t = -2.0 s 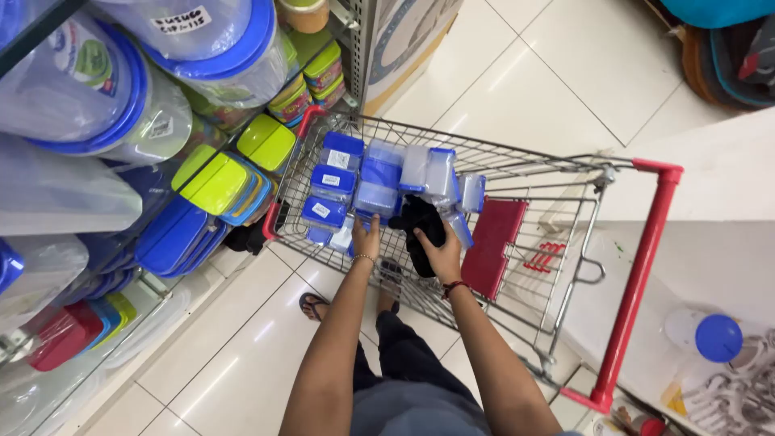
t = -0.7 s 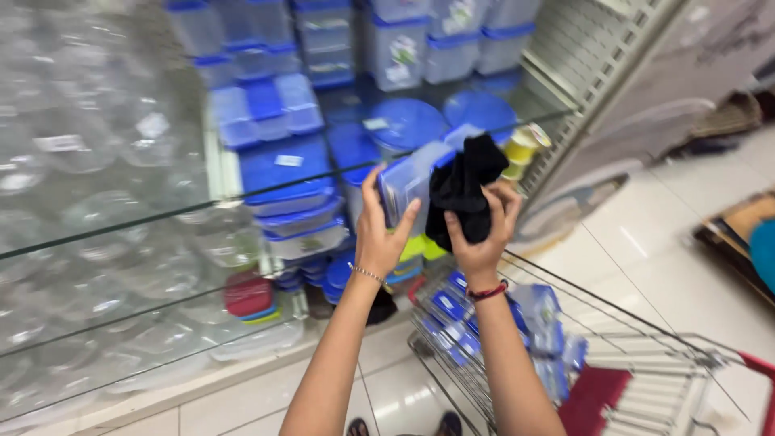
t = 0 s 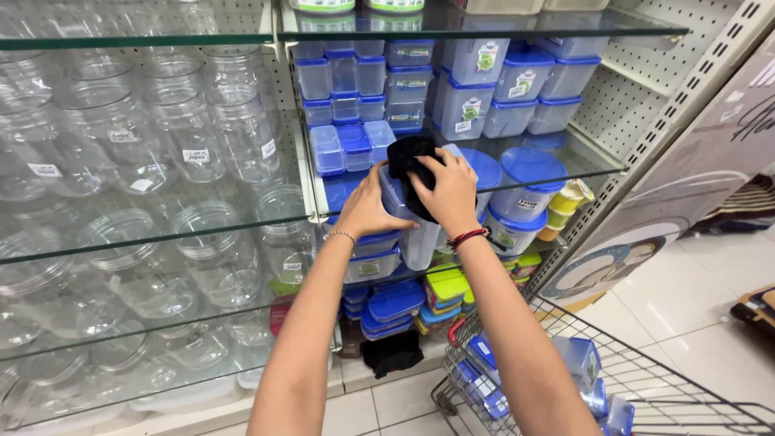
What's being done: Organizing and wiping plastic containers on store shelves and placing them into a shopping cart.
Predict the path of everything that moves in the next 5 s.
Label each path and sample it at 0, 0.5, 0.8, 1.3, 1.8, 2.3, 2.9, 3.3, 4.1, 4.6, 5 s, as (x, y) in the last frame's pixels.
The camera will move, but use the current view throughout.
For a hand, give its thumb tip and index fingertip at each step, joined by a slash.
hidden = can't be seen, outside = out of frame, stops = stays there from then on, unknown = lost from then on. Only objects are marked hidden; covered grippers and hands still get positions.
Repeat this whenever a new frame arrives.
black cloth: (414, 170) (446, 153) (384, 174) (452, 163) (416, 154) (426, 142) (457, 151) (400, 163) (444, 151) (441, 148) (493, 170)
three-pack of small blue-lidded containers: (418, 191) (422, 180) (426, 177) (426, 185) (413, 182) (418, 176) (425, 172) (414, 183) (418, 176) stops
left hand: (416, 227)/(382, 159) (423, 216)/(379, 174) (414, 221)/(395, 179) (406, 223)/(395, 170) (412, 196)/(373, 163) (417, 212)/(385, 152) (423, 208)/(380, 169) (422, 206)/(386, 166) (421, 207)/(375, 173) (424, 207)/(377, 176) (414, 198)/(372, 166)
right hand: (412, 176)/(418, 158) (439, 161)/(446, 148) (399, 196)/(386, 177) (449, 169)/(456, 155) (418, 166)/(416, 146) (421, 144)/(427, 132) (450, 155)/(458, 145) (420, 174)/(416, 160) (429, 157)/(436, 148) (440, 155)/(443, 146) (477, 161)/(494, 140)

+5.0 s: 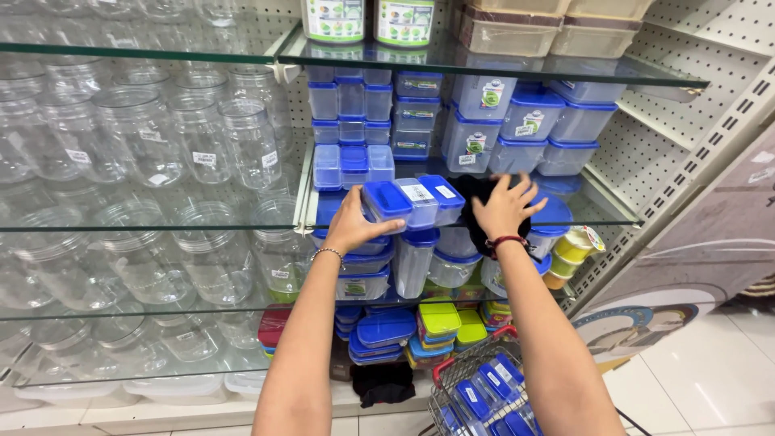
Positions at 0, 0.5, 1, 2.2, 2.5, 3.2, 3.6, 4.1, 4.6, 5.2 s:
black cloth: (487, 208) (499, 243) hidden (483, 371) (495, 379) (557, 403) (543, 429) (558, 403) (530, 261) (429, 176)
three-pack of small blue-lidded containers: (414, 201) (347, 127) (351, 134) hidden hidden hidden hidden hidden (363, 119) (363, 119)
three-pack of small blue-lidded containers: (487, 385) (487, 385) (487, 385) (487, 385) (487, 385) (502, 409) (501, 425) (526, 401) (502, 243) (414, 194)
left hand: (402, 225)/(370, 190) (331, 157)/(292, 130) (331, 157)/(304, 140) (458, 387)/(463, 370) (480, 419)/(487, 385) (523, 412)/(490, 388) outside/(469, 425) (527, 393)/(509, 376) (491, 244)/(475, 231) (416, 205)/(382, 154)
right hand: (475, 198)/(495, 180) (391, 145)/(400, 129) (385, 159)/(401, 150) (500, 378)/(507, 373) (484, 426)/(513, 391) (537, 432)/(559, 407) outside/(541, 425) (544, 415)/(560, 400) (520, 265)/(538, 244) (431, 166)/(445, 131)

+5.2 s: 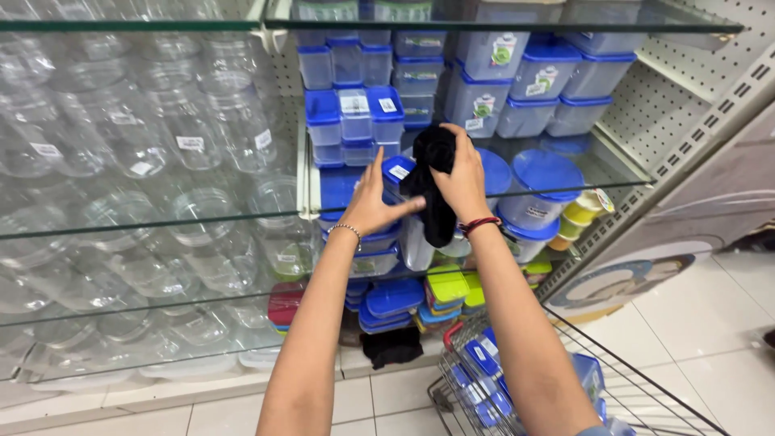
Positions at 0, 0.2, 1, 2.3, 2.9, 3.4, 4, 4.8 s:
black cloth: (432, 179) (410, 168) (405, 184) (453, 166) (439, 168) (428, 156) (446, 186) (415, 198)
three-pack of small blue-lidded containers: (412, 176) (425, 163) (432, 156) (430, 165) (413, 157) (409, 162) (406, 155) (430, 168)
left hand: (418, 201)/(378, 147) (418, 207)/(381, 151) (407, 196)/(381, 157) (409, 207)/(404, 161) (409, 178)/(376, 150) (415, 197)/(368, 129) (404, 190)/(365, 140) (403, 203)/(384, 153)
right hand: (432, 160)/(448, 123) (402, 169)/(408, 138) (390, 166)/(394, 155) (456, 127)/(461, 122) (428, 125)/(432, 114) (418, 132)/(422, 120) (446, 147)/(455, 121) (405, 163)/(414, 133)

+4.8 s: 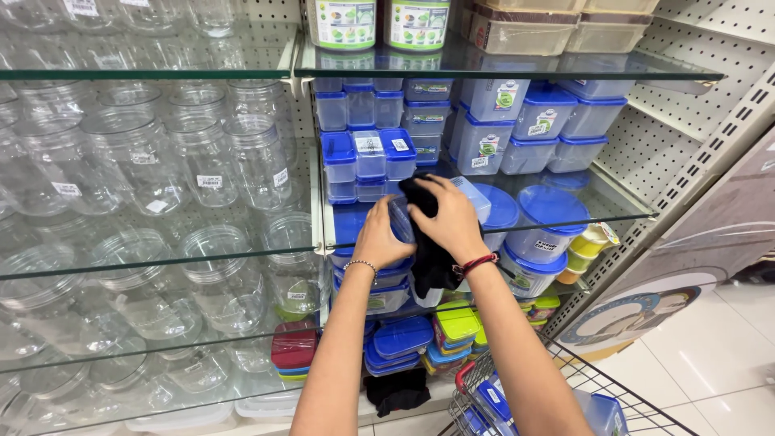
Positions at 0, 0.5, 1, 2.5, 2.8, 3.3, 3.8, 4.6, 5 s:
black cloth: (431, 236) (448, 237) (483, 232) (519, 220) (519, 220) (571, 302) outside outside outside
three-pack of small blue-lidded containers: (436, 208) (432, 215) (438, 210) (332, 116) stops
two-pack of tall blue-lidded containers: (601, 414) (601, 414) (601, 414) (601, 414) (601, 414) (601, 414) (601, 414) outside (565, 402)
left hand: (413, 242)/(394, 196) (428, 247)/(394, 201) (435, 247)/(397, 188) (347, 150)/(320, 132) (419, 199)/(405, 175) (543, 336)/(543, 304) outside outside/(520, 426) outside/(512, 389)
right hand: (416, 204)/(423, 177) (417, 198)/(427, 176) (483, 185)/(496, 168) (425, 140)/(442, 121) (482, 175)/(530, 145) (577, 283)/(583, 276) outside outside outside

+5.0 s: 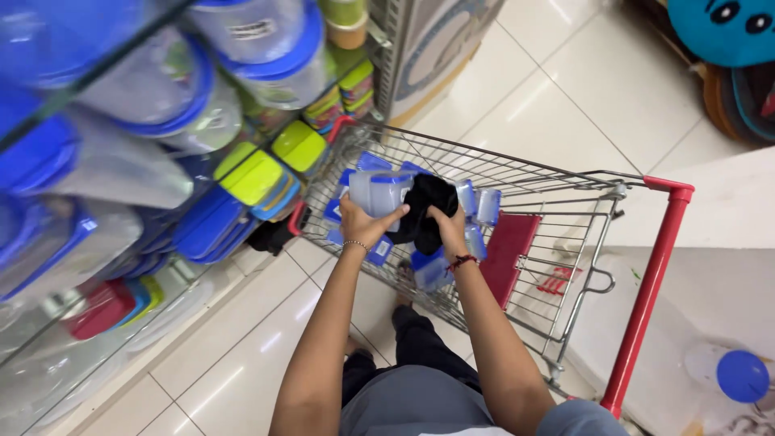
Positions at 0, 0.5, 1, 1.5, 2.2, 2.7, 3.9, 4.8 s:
black cloth: (426, 211) (325, 85) outside outside outside outside outside outside
two-pack of tall blue-lidded containers: (381, 194) (211, 59) outside outside outside outside outside outside
left hand: (405, 210)/(350, 190) (251, 127)/(72, 77) outside outside outside outside outside outside
right hand: (430, 210)/(431, 202) (348, 92)/(347, 63) outside outside outside outside outside outside

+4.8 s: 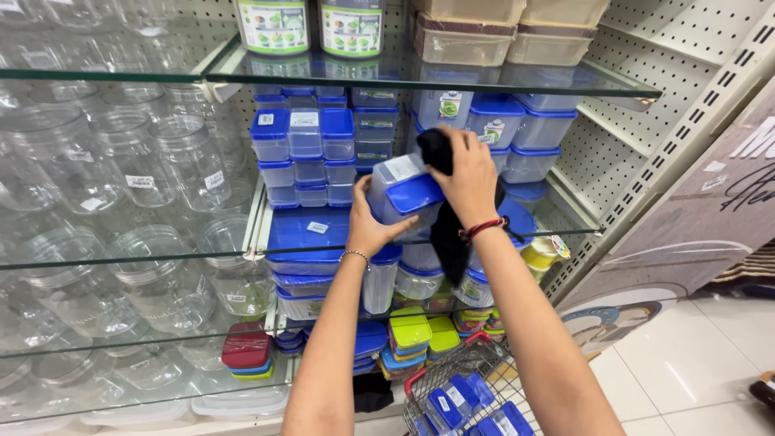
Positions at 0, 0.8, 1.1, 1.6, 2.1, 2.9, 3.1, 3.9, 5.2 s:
black cloth: (446, 200) (434, 220) (449, 199) (468, 227) (482, 218) (482, 218) (482, 218) (512, 384) outside
two-pack of tall blue-lidded containers: (407, 194) (398, 194) (395, 197) (406, 195) (387, 177) (377, 167) (376, 170) (376, 170) hidden
left hand: (415, 222)/(369, 174) (416, 223)/(366, 177) (417, 224)/(366, 175) (411, 219)/(367, 169) (377, 199)/(358, 171) (364, 208)/(358, 179) (368, 204)/(362, 179) (502, 392)/(496, 359) outside
right hand: (426, 168)/(437, 142) (399, 185)/(396, 173) (395, 166)/(396, 156) (454, 183)/(458, 174) (394, 200)/(409, 177) (404, 199)/(402, 175) (413, 192)/(417, 162) (544, 368)/(545, 364) outside

